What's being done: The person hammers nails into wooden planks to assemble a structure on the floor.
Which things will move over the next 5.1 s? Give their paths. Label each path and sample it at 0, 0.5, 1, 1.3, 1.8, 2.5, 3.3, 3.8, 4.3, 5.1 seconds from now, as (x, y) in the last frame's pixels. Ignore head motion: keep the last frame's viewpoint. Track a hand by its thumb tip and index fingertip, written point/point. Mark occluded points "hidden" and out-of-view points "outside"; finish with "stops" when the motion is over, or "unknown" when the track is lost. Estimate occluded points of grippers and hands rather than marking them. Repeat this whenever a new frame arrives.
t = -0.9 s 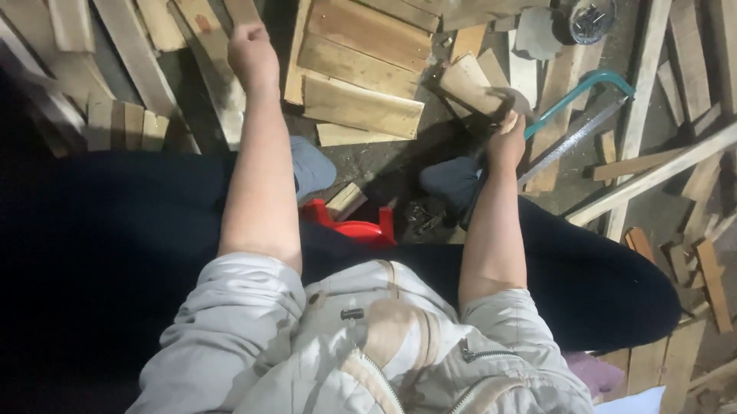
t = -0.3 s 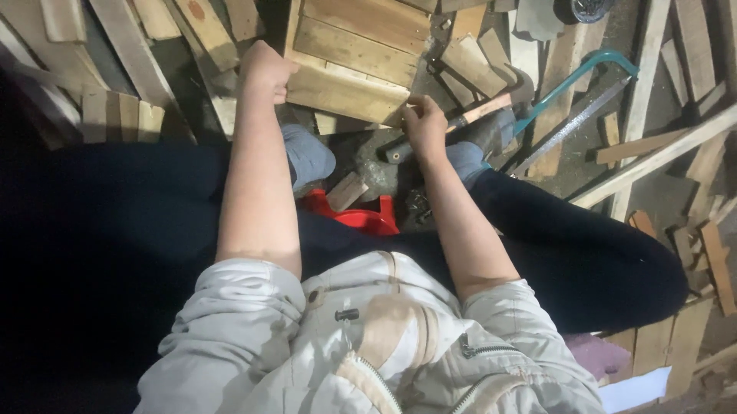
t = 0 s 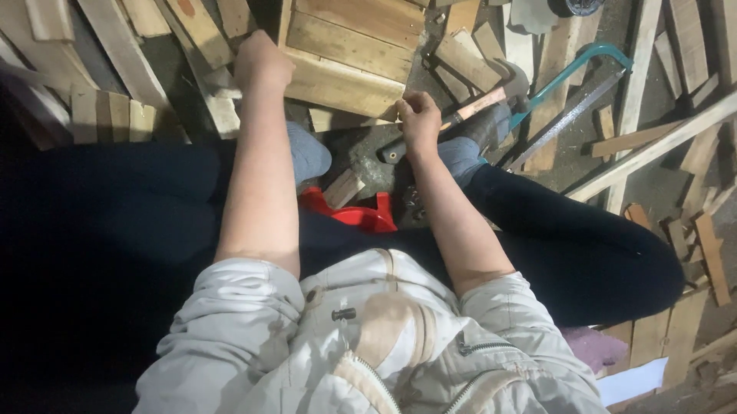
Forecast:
short pale wooden plank: (343, 85) (344, 86) (340, 87) (343, 87) (365, 92) (376, 92) (378, 84) (378, 87) (379, 89) (352, 86)
wooden slat panel assembly: (355, 32) (355, 32) (355, 32) (359, 24) (372, 24) (370, 10) stops
left hand: (286, 66)/(270, 54) (280, 53)/(278, 57) (281, 48)/(268, 40) (295, 61)/(294, 57) (319, 73)/(312, 73) (375, 71)/(368, 39) (374, 36)/(372, 26) (373, 43)/(370, 32) (369, 55)/(362, 22) (409, 69)/(409, 70)
right hand: (400, 101)/(401, 98) (400, 100)/(400, 99) (401, 97)/(400, 87) (400, 85)/(390, 86) (422, 86)/(424, 73) (583, 28)/(578, 27) unknown

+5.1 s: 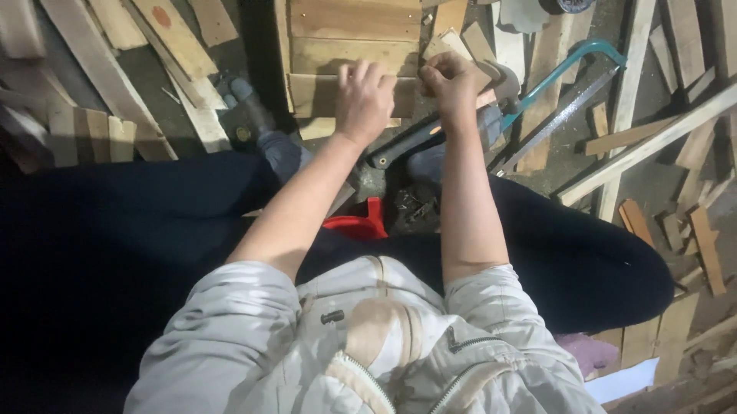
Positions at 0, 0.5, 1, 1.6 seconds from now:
claw hammer with black grip: (432, 130) (432, 130) (432, 130) (456, 117)
short pale wooden plank: (336, 97) (347, 96) (350, 95) (357, 95)
left hand: (393, 81)/(393, 81) (400, 66)/(398, 66) (415, 55)/(405, 63) (406, 58)/(407, 65)
right hand: (423, 66)/(427, 69) (415, 59)/(417, 63) (415, 57)/(416, 61) (461, 90)/(498, 95)

